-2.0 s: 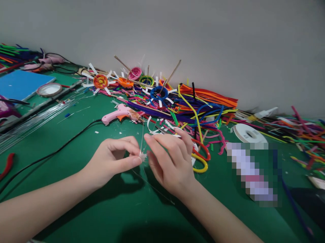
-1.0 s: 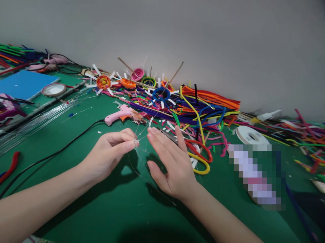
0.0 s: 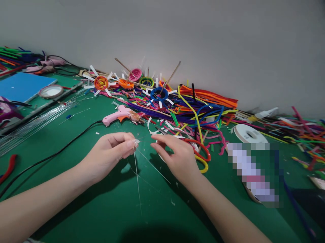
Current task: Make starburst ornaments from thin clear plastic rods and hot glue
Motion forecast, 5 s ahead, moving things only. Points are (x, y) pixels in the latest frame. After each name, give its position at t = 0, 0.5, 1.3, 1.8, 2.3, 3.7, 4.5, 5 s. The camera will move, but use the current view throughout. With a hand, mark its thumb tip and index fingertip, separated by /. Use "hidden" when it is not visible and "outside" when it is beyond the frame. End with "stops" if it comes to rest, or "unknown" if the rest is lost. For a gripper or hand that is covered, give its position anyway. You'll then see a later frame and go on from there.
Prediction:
clear plastic rod starburst with glued center: (136, 143) (135, 144) (143, 144) (141, 145) (139, 145) (149, 146) (149, 147) (154, 144)
left hand: (137, 140)/(133, 150) (137, 143)/(130, 153) (144, 149)/(145, 147) (146, 153)/(144, 155) (139, 153)/(139, 143) (139, 150)/(140, 153) (138, 149)/(139, 152) (137, 144)/(140, 144)
right hand: (154, 144)/(150, 138) (161, 141)/(159, 142) (148, 154)/(144, 159) (159, 142)/(155, 142) (146, 147)/(139, 147) (155, 144)/(149, 149) (156, 146)/(148, 150) (158, 143)/(154, 145)

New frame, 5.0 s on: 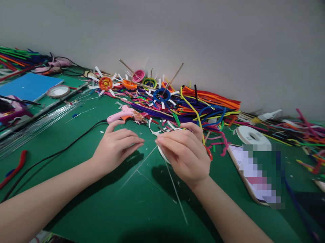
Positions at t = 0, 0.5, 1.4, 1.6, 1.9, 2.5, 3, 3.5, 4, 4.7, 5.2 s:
clear plastic rod starburst with glued center: (157, 142) (145, 148) (147, 148) (147, 146) stops
left hand: (141, 143)/(144, 143) (139, 141)/(141, 135) (146, 156)/(147, 144) (144, 152)/(146, 144) (141, 148)/(145, 144) (144, 148)/(144, 139) (143, 149)/(147, 131) (150, 157)/(151, 137) stops
right hand: (161, 141)/(158, 143) (159, 150)/(150, 147) (151, 160)/(152, 163) (152, 159)/(152, 161) (153, 156)/(153, 158) stops

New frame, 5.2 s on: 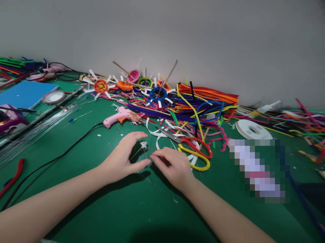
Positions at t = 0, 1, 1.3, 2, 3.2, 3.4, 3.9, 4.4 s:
left hand: (149, 159)/(148, 136) (149, 160)/(148, 137) (150, 160)/(149, 137) (149, 160)/(149, 137) (149, 160)/(148, 137) (148, 159)/(148, 134) (146, 158)/(147, 131) (132, 143)/(133, 144)
right hand: (153, 155)/(151, 158) (153, 155)/(151, 158) (154, 154)/(153, 156) (153, 156)/(152, 158) (153, 157)/(151, 160) (153, 158)/(151, 160) (152, 157)/(149, 153) (146, 169)/(148, 168)

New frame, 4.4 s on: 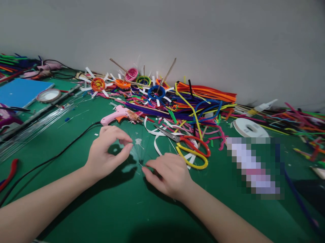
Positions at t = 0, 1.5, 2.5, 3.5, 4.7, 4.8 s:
clear plastic rod starburst with glued center: (138, 142) (141, 144) (140, 143) (141, 145) (124, 136) (127, 136)
left hand: (129, 142)/(131, 143) (135, 148)/(135, 155) (141, 160)/(146, 137) (142, 161)/(141, 134) (122, 136)/(128, 132) (125, 136)/(130, 132)
right hand: (143, 168)/(146, 167) (137, 176)/(142, 185) (153, 158)/(149, 154) (161, 150)/(156, 148) (154, 176)/(156, 180) (159, 177)/(159, 182)

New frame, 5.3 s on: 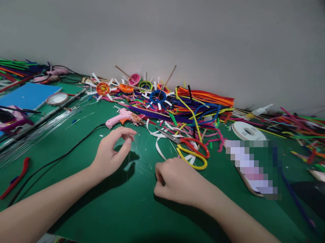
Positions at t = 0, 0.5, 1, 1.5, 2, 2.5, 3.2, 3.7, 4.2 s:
clear plastic rod starburst with glued center: (132, 138) (132, 137) (131, 136) (130, 137) (131, 137) (131, 137) (132, 141) (134, 147) (134, 147)
single thin clear plastic rod: (148, 168) (148, 168) (148, 168) (146, 165) (148, 165) (152, 164) (171, 141) (172, 140) (181, 130)
left hand: (129, 138)/(135, 135) (130, 139)/(136, 132) (128, 134)/(128, 123) (129, 135)/(128, 124) (129, 135)/(129, 125) (128, 135)/(129, 124) (129, 136)/(134, 137) (132, 141)/(137, 138) (130, 138)/(133, 134)
right hand: (163, 182)/(163, 183) (167, 179)/(164, 180) (165, 178)/(157, 180) (165, 180)/(157, 183) (165, 179)/(159, 185) (167, 177)/(160, 181) (168, 140)/(167, 137) (171, 133)/(173, 132) (183, 128)/(182, 128)

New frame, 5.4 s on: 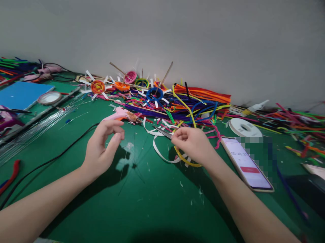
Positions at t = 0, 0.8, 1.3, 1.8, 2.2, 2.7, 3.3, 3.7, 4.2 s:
single thin clear plastic rod: (170, 136) (174, 127) (156, 123) (158, 123) (159, 122) (162, 121) (161, 122) stops
left hand: (120, 132)/(124, 125) (104, 112)/(108, 108) (123, 122)/(115, 111) (123, 120)/(116, 111) (123, 119)/(117, 115) (120, 119)/(115, 117) (121, 120)/(114, 118) (117, 119)/(112, 118) (120, 123)/(113, 121)
right hand: (173, 141)/(173, 144) (180, 123)/(181, 125) (162, 124)/(161, 123) (164, 123)/(165, 130) (166, 123)/(164, 128) (171, 120)/(166, 123) (166, 122)/(164, 124) (165, 123)/(163, 123) (166, 127)/(164, 128)

